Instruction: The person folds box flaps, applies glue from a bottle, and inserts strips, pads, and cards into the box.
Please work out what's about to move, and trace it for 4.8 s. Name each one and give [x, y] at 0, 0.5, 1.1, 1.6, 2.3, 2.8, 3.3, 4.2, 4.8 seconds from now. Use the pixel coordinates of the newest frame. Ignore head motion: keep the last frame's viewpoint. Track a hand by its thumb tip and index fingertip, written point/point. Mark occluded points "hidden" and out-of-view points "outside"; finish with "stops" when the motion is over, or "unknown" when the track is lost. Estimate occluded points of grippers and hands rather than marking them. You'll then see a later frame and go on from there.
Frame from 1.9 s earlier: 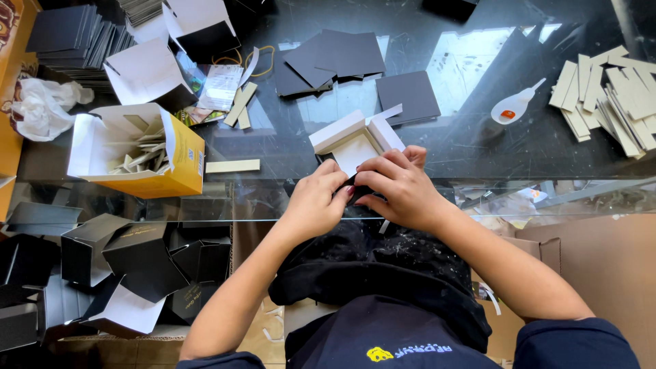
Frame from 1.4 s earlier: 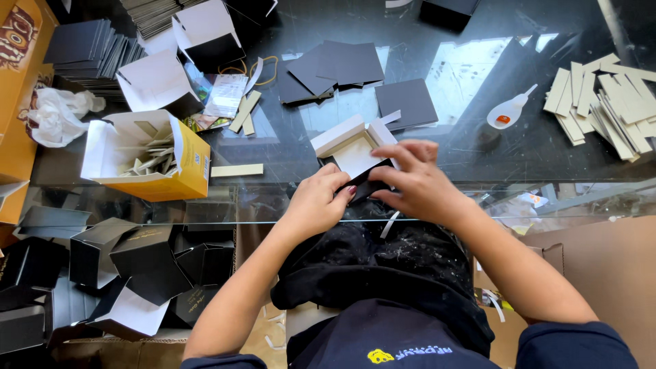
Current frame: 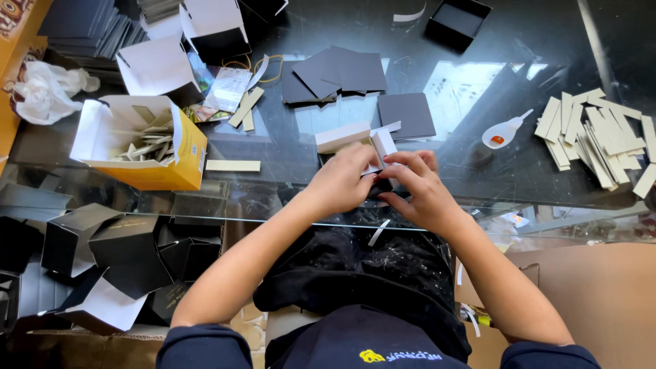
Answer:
black box tray: [355, 152] [358, 157] [363, 171] [366, 171] [367, 168] [364, 170] [374, 181] stops
left hand: [373, 177]/[373, 167] [338, 196]/[341, 188] [352, 209]/[352, 203] [354, 195]/[356, 194] [353, 194]/[353, 189] [349, 206]/[352, 204] [371, 218]/[358, 207] [361, 198]/[361, 191] [361, 193]/[363, 185]
right hand: [380, 195]/[380, 177] [379, 190]/[380, 183] [397, 188]/[393, 187] [390, 176]/[383, 172] [378, 193]/[380, 186] [380, 196]/[385, 194] [414, 194]/[403, 187] [398, 188]/[400, 188] [392, 205]/[390, 203]

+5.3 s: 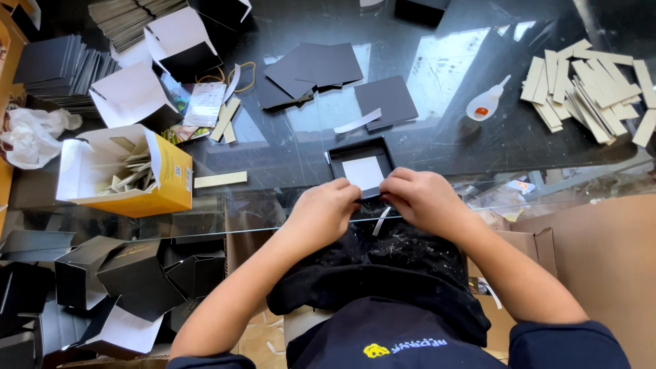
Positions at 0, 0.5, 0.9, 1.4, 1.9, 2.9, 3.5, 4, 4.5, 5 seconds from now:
black box tray: [362, 170] [377, 180] stops
white glue bottle: [485, 104] [485, 104] [485, 106] [398, 167] [398, 160] [452, 142] [497, 107] [499, 102] stops
black square pad: [385, 101] [385, 101] [385, 101] [385, 101] [385, 101] [385, 101] [385, 101] [394, 101] [405, 136] [380, 169]
left hand: [355, 205]/[354, 203] [379, 228]/[351, 195] [380, 223]/[350, 189] [379, 221]/[351, 187] [380, 222]/[351, 188] [383, 223]/[349, 191] [384, 225]/[352, 188] [376, 222]/[348, 189] stops
right hand: [385, 194]/[385, 193] [491, 130]/[513, 116] [471, 111]/[476, 104] [412, 162]/[400, 159] [410, 156]/[401, 155] [454, 153]/[452, 133] [483, 108]/[493, 106] [399, 119]/[411, 78] [437, 137]/[444, 112] [405, 167]/[409, 151]

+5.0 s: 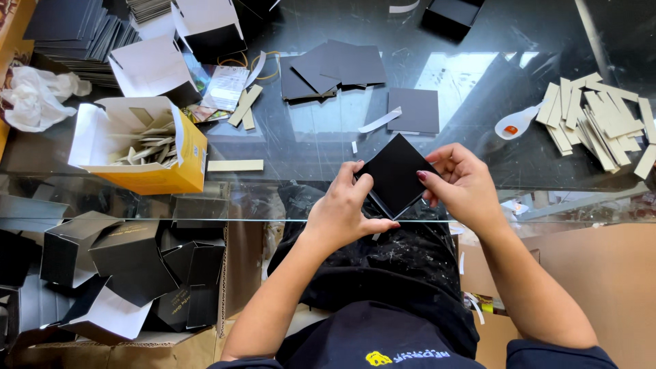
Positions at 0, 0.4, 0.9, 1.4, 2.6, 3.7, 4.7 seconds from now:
black box tray: [396, 182] [393, 183] [394, 184] [397, 189] [399, 179] [402, 179] [392, 166]
black square pad: [397, 174] [393, 179] [394, 182] [400, 189] hidden [404, 175] [393, 163]
left hand: [390, 226]/[365, 192] [388, 227]/[365, 192] [399, 224]/[368, 192] [371, 177]/[386, 158] [387, 191]/[394, 166] [384, 180]/[393, 165] [377, 188]/[372, 160]
right hand: [423, 176]/[428, 160] [419, 183]/[424, 171] [419, 184]/[416, 174] [423, 186]/[416, 172] [402, 182]/[401, 163] [400, 184]/[407, 162] [386, 172]/[401, 148]

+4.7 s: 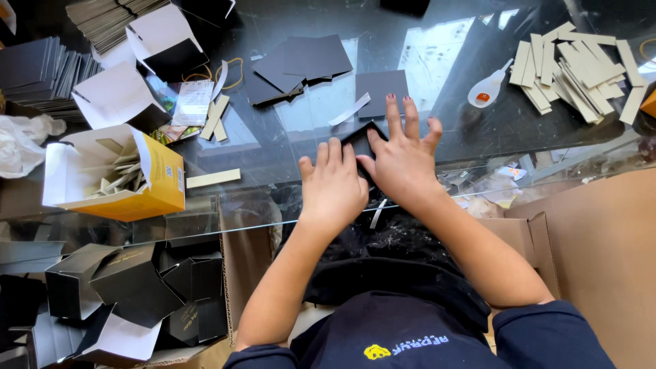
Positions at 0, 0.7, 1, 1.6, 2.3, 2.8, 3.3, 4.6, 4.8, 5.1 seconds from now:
black box tray: [365, 154] [366, 150] [380, 152] [374, 145] [358, 100] outside stops
black square pad: [364, 151] [375, 152] [380, 153] [373, 146] [357, 101] hidden hidden hidden hidden hidden
open yellow carton: [117, 173] [117, 173] [117, 173] [117, 173] [117, 173] [117, 173] [161, 154] [70, 192] stops
cream cardboard strip: [213, 178] [213, 178] [213, 178] [213, 178] [213, 178] [213, 178] [213, 178] [287, 159] [285, 151] [283, 142]
left hand: [354, 178]/[345, 151] [360, 173]/[361, 140] [363, 170]/[362, 135] [360, 171]/[356, 133] [331, 150]/[315, 118] [195, 178]/[83, 247] [219, 185]/[95, 180] [213, 142]/[208, 138] [215, 141]/[199, 130] [225, 144]/[225, 135]
right hand: [361, 160]/[373, 133] [370, 155]/[369, 135] [386, 171]/[402, 152] [377, 166]/[381, 155] [382, 82]/[374, 81] [379, 25]/[382, 13] [329, 77]/[325, 71] [304, 156]/[304, 151] [303, 147]/[303, 146] [302, 145]/[299, 140]

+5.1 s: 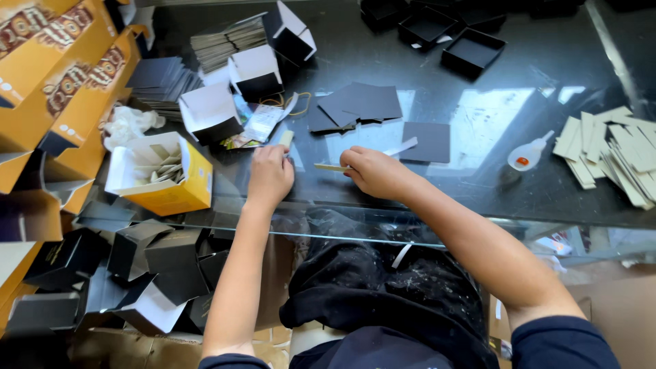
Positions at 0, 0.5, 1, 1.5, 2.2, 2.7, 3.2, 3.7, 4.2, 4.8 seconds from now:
cream cardboard strip: [333, 167] [312, 139] stops
white and black box blank: [209, 112] [209, 112] [209, 112] [350, 138] [376, 173] [381, 186] [384, 171] [382, 181] [405, 185] [394, 171]
left hand: [283, 160]/[286, 153] [308, 158]/[305, 139] [270, 85]/[263, 75] [367, 179]/[367, 178] [348, 151]/[356, 149] [357, 167]/[348, 168] [357, 148]/[363, 140] [363, 161]/[357, 164] [376, 162]/[374, 139] [373, 156]/[369, 139]
right hand: [348, 173]/[347, 168] [392, 120]/[391, 107] [412, 123]/[412, 110] [392, 126]/[383, 101] [384, 145]/[382, 145] [379, 156]/[380, 161] [386, 141]/[375, 142] [385, 159]/[388, 159] [393, 142]/[392, 140] [397, 139]/[398, 142]

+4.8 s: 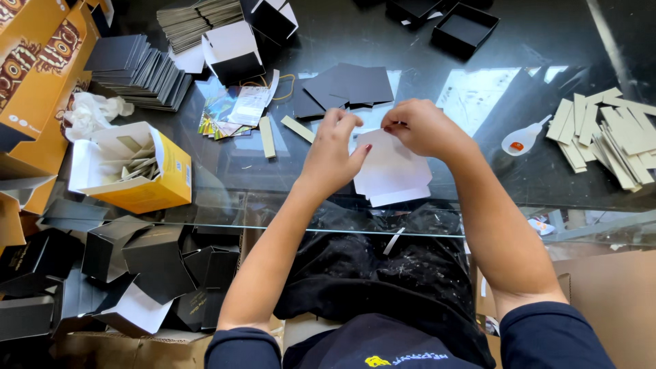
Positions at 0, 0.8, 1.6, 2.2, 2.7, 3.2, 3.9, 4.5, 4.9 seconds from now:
white and black box blank: [392, 167] [388, 180] [386, 161] [375, 175] [357, 173] stops
printed card: [250, 106] [250, 106] [250, 106] [250, 106] [249, 102] [270, 92] [371, 88] [277, 171] [273, 188]
left hand: [364, 146]/[360, 127] [365, 153]/[359, 156] [360, 134]/[364, 126] [362, 143]/[359, 145] [264, 119]/[216, 94] [265, 108]/[257, 94] [336, 116]/[323, 99] [259, 183]/[262, 174] [275, 201]/[249, 171]
right hand: [388, 127]/[389, 130] [390, 154]/[390, 151] [391, 124]/[385, 125] [382, 143]/[390, 145] [376, 139]/[373, 121] [378, 118]/[375, 108] [390, 90]/[388, 90] [375, 105]/[379, 91] [375, 111]/[374, 99]

